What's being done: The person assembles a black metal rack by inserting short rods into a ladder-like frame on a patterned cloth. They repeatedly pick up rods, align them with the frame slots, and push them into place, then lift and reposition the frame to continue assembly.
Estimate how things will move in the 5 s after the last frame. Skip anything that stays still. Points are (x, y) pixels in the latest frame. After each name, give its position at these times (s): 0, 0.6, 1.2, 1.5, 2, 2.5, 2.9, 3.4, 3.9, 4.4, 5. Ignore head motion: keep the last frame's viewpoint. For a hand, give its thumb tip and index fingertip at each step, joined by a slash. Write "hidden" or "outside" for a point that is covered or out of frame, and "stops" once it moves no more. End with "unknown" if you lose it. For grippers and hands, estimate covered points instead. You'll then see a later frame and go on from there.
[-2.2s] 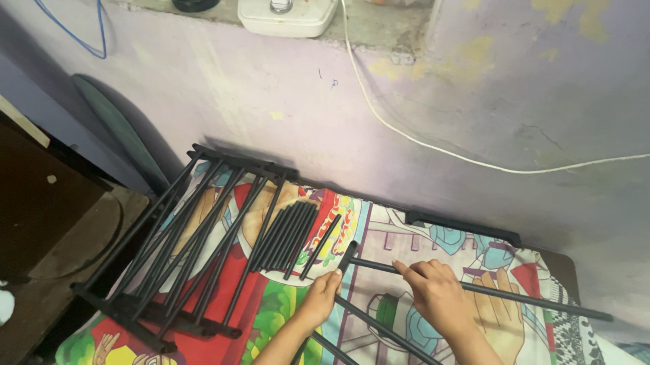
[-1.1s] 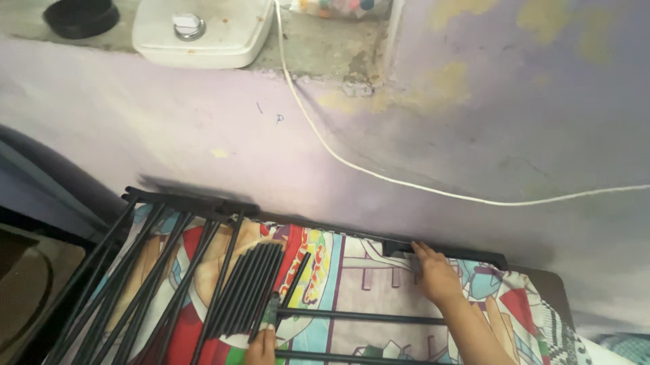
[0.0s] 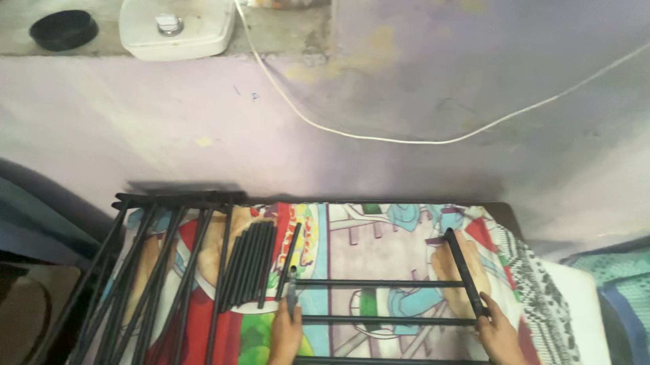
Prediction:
black plastic side bar: (468, 281) (481, 285) (480, 295) (490, 314) (497, 322) (494, 324) stops
left hand: (299, 305)/(286, 295) (425, 362)/(440, 338) (439, 290)/(436, 266) (439, 275)/(446, 269) (444, 278)/(450, 272) (440, 278)/(448, 271) (451, 281)/(457, 271) (456, 312)/(459, 310) stops
right hand: (479, 317)/(483, 295) (488, 321)/(493, 308) (479, 312)/(485, 291) (479, 303)/(480, 288) (486, 304)/(479, 288) (480, 307)/(479, 287) (485, 308)/(481, 290) stops

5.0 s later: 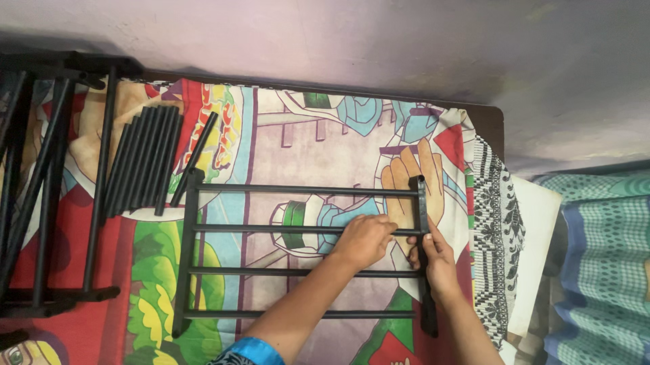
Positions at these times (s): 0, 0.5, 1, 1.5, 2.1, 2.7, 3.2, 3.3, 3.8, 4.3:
black ladder-like rack frame: (302, 250) (303, 252) (305, 251) (306, 249) (308, 249) (308, 241) (308, 235) (303, 239) stops
black plastic side bar: (424, 254) (424, 255) (425, 252) (425, 249) (423, 245) (425, 240) (425, 234) (423, 233) (421, 219) (419, 211)
left hand: (390, 239)/(393, 232) (392, 240)/(400, 227) (387, 278)/(394, 275) (396, 276)/(398, 271) (409, 314)/(407, 289) (398, 313)/(395, 304) (394, 307)/(394, 298) (394, 308)/(397, 295) (387, 301)/(398, 284) (413, 294)/(406, 278)
right hand: (427, 235)/(424, 215) (427, 234)/(424, 215) (425, 266)/(426, 241) (434, 262)/(427, 240) (429, 270)/(429, 244) (431, 285)/(433, 257) (420, 302)/(431, 264) (421, 295)/(431, 259) (426, 275)/(437, 247) (423, 263)/(431, 269)

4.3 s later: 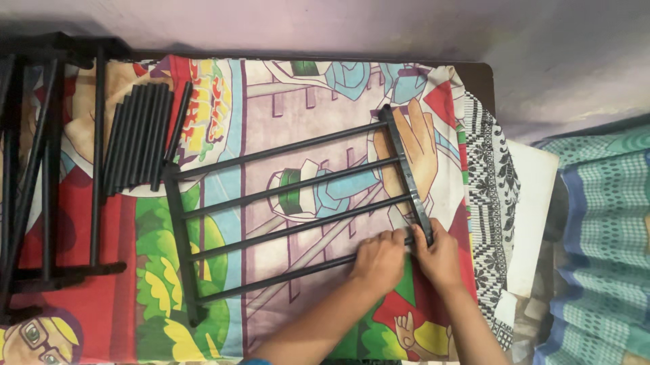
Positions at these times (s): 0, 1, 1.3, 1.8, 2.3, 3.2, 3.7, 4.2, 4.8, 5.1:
black ladder-like rack frame: (295, 210) (291, 209) (286, 188) (286, 189) (285, 188) (290, 181) (289, 183) (292, 182) (292, 183) (293, 178)
black plastic side bar: (408, 176) (402, 177) (404, 165) (402, 164) (398, 165) (400, 160) (401, 161) (405, 161) stops
left hand: (404, 258)/(397, 243) (401, 247)/(393, 241) (396, 231)/(387, 228) (402, 225)/(394, 219) (398, 230)/(391, 224) (395, 229)/(394, 219) (394, 226)/(391, 219) (398, 235)/(407, 219) (407, 229)/(407, 221) (404, 230)/(404, 223)
right hand: (414, 228)/(423, 233) (405, 223)/(417, 233) (411, 229)/(418, 222) (412, 229)/(412, 216) (407, 225)/(416, 202) (418, 223)/(416, 208) (418, 214)/(411, 214) (417, 214)/(416, 218) (421, 221)/(414, 219) (423, 222)/(417, 217)

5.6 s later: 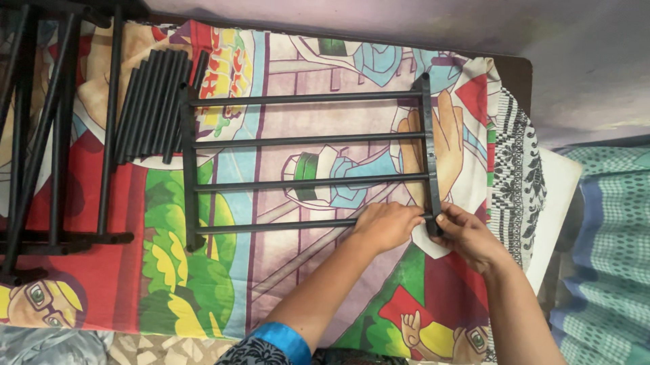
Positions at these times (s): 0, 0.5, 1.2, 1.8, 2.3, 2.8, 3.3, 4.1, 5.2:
black ladder-like rack frame: (309, 161) (309, 161) (306, 162) (330, 164) (330, 165) (338, 163) (337, 162) (335, 163) (317, 165)
black plastic side bar: (431, 154) (429, 154) (420, 156) (445, 175) (451, 175) (457, 179) (457, 180) (438, 167) (438, 167)
short black rod: (195, 93) (195, 93) (195, 93) (195, 93) (195, 93) (195, 93) (195, 93) (195, 93) (197, 106)
short black rod: (178, 111) (178, 111) (178, 111) (178, 111) (178, 111) (178, 111) (178, 111) (178, 111) (207, 114)
left hand: (422, 220)/(420, 214) (424, 219)/(421, 212) (193, 183)/(173, 172) (200, 151)/(197, 129) (204, 131)/(205, 107) (217, 131)/(216, 104) (212, 129)/(214, 104) (236, 181)/(218, 158) (195, 151)/(194, 143)
right hand: (440, 217)/(431, 208) (438, 217)/(429, 208) (417, 181)/(424, 162) (458, 169)/(457, 151) (460, 147)/(461, 128) (467, 152)/(469, 131) (467, 153)/(468, 134) (329, 191)/(331, 156) (191, 150)/(200, 135)

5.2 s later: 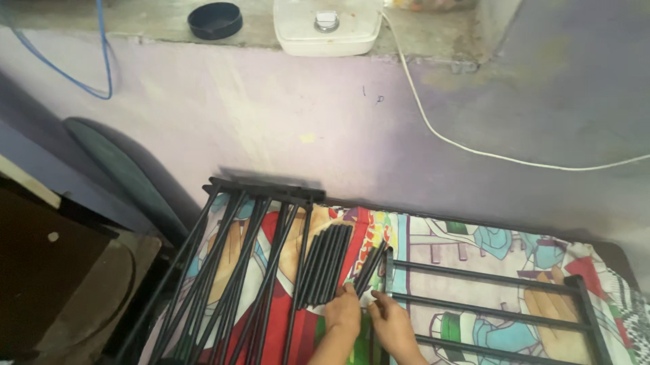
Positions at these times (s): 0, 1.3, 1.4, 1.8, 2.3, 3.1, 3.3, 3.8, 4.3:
short black rod: (372, 270) (414, 235) (410, 232) (416, 232) (402, 246) (442, 235) stops
short black rod: (362, 272) (356, 271) (356, 272) (355, 275) (362, 272) (614, 305) (638, 300) (601, 274) (582, 283)
left hand: (349, 301)/(346, 294) (369, 282)/(368, 281) (370, 281)/(369, 279) (373, 284)/(372, 282) (382, 280)/(380, 277) (578, 331)/(560, 290) (564, 343)/(539, 289) (560, 360)/(536, 289) (557, 357)/(537, 293)
right hand: (370, 305)/(373, 293) (401, 249)/(405, 243) (398, 249)/(404, 244) (397, 246)/(404, 244) (394, 253)/(398, 244) (568, 316)/(572, 303) (583, 301)/(588, 293) (570, 284)/(576, 280) (570, 286)/(576, 284)

